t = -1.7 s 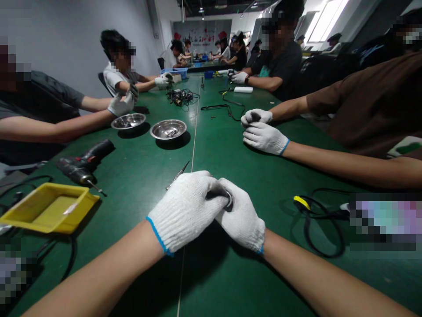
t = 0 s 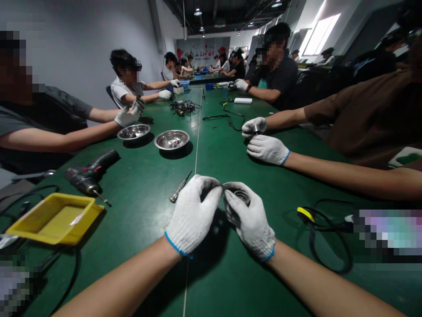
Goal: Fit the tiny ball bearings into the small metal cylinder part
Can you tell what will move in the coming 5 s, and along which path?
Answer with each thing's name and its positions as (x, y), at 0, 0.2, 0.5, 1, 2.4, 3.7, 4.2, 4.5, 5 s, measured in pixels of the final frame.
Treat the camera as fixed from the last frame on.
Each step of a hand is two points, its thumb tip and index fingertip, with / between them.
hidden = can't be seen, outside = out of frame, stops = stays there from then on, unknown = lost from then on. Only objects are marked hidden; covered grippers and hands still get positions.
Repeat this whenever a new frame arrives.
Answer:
small metal cylinder housing: (241, 197) (240, 194) (238, 195) (238, 194) (239, 194) (236, 211) stops
left hand: (217, 187)/(221, 188) (214, 187)/(217, 189) (214, 189)/(216, 191) (213, 191)/(217, 190) (215, 192)/(219, 193) (232, 206)/(234, 213) (230, 207)/(233, 215) (229, 209)/(232, 215) (225, 203)/(231, 207)
right hand: (220, 191)/(222, 190) (221, 186)/(224, 191) (214, 190)/(222, 193) (218, 187)/(225, 194) (217, 187)/(225, 195) (224, 222)/(221, 216) (222, 220)/(221, 218) (221, 221)/(221, 219) (221, 220)/(220, 216)

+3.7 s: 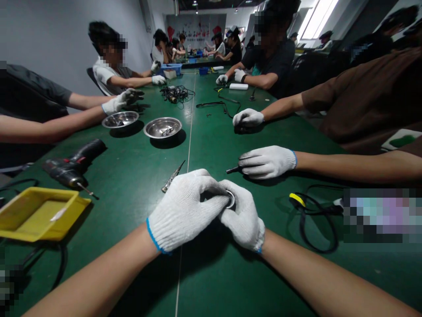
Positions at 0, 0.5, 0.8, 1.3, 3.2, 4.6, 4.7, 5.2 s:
small metal cylinder housing: (229, 200) (228, 200) (227, 201) (227, 200) (232, 181) (229, 184) stops
left hand: (225, 195)/(227, 202) (224, 196)/(226, 204) (222, 198)/(225, 204) (218, 192)/(224, 196) (203, 176)/(206, 177) (208, 181)/(211, 181) stops
right hand: (217, 211)/(214, 205) (215, 209)/(214, 207) (214, 210)/(214, 208) (214, 209)/(213, 205) (215, 170)/(215, 176) (208, 178)/(214, 185) stops

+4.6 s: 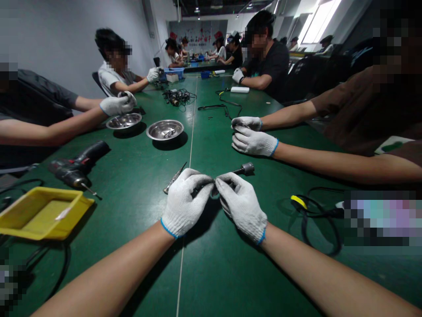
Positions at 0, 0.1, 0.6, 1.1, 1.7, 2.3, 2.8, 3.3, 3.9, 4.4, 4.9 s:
small metal cylinder housing: (231, 186) (231, 186) (231, 186) (231, 185) (231, 185) (231, 186) (230, 192) (229, 195) stops
tiny metal bearing piece: (214, 181) (214, 181) (215, 181) (215, 181) (214, 180) (214, 181) (223, 187) hidden hidden hidden hidden
left hand: (209, 183)/(212, 183) (209, 183)/(212, 183) (209, 183)/(212, 183) (209, 185)/(211, 183) (210, 184)/(212, 183) (209, 184)/(211, 184) (218, 189)/(223, 191) (223, 194)/(229, 199) (220, 195)/(227, 200) (221, 197)/(224, 203) (219, 199)/(223, 204)
right hand: (210, 179)/(215, 187) (210, 179)/(216, 186) (212, 177)/(216, 187) (213, 179)/(215, 186) (210, 180)/(215, 186) (210, 182)/(215, 186) (222, 209)/(220, 176) (220, 211)/(217, 179) (220, 211)/(215, 180) stops

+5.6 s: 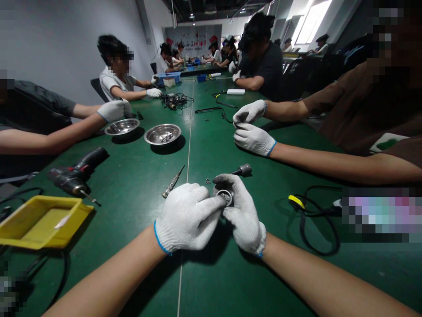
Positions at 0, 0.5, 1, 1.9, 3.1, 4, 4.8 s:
small metal cylinder housing: (224, 198) (223, 199) (223, 202) (222, 202) (230, 189) (232, 181) (231, 181)
metal shaft with cylindrical head: hidden hidden hidden hidden (219, 198) (222, 186) (217, 188)
left hand: (218, 208)/(226, 203) (217, 210)/(221, 207) (216, 212)/(221, 209) (218, 214)/(219, 212) (224, 210)/(215, 209) (218, 200)/(217, 204) (212, 195)/(212, 200)
right hand: (221, 214)/(215, 182) (222, 215)/(213, 184) (221, 215)/(211, 187) (220, 216)/(207, 186) (222, 195)/(233, 174) (228, 169)/(231, 169) (225, 171)/(228, 171)

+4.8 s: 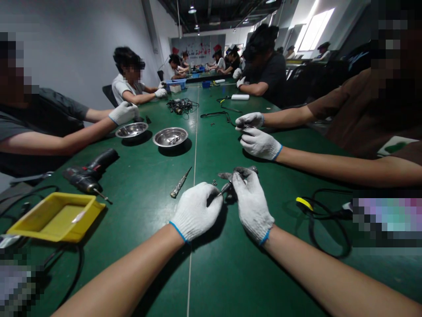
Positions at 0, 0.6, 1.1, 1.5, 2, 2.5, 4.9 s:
metal shaft with cylindrical head: (224, 189) (219, 187) (217, 186) (143, 152) (131, 157) hidden (128, 156)
left hand: (219, 196)/(219, 201) (220, 196)/(217, 194) (221, 191)/(222, 195) (145, 157)/(140, 161) (137, 158)/(128, 163) (156, 143)/(150, 139) (212, 185)/(211, 186)
right hand: (232, 171)/(235, 173) (225, 179)/(234, 176) (221, 184)/(232, 177) (223, 182)/(230, 172) (223, 184)/(230, 172) (246, 173)/(244, 171) unknown

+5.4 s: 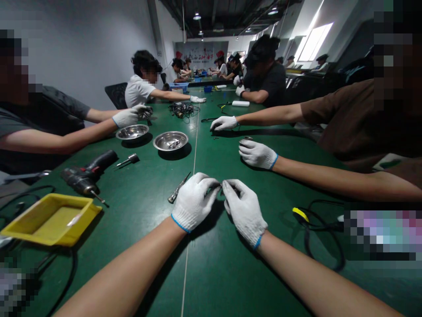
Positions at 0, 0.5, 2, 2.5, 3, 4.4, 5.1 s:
small metal cylinder housing: hidden hidden hidden (243, 185) (250, 184) (236, 187) (231, 191)
left hand: (217, 187)/(218, 186) (217, 188)/(219, 186) (217, 188)/(220, 188) (210, 181)/(213, 182) (231, 160)/(232, 161) (213, 175)/(214, 175) (224, 191)/(225, 193)
right hand: (220, 180)/(219, 188) (220, 182)/(219, 190) (220, 182)/(221, 194) (237, 185)/(241, 175) (242, 179)/(247, 175) (226, 188)/(233, 172) (222, 202)/(228, 173)

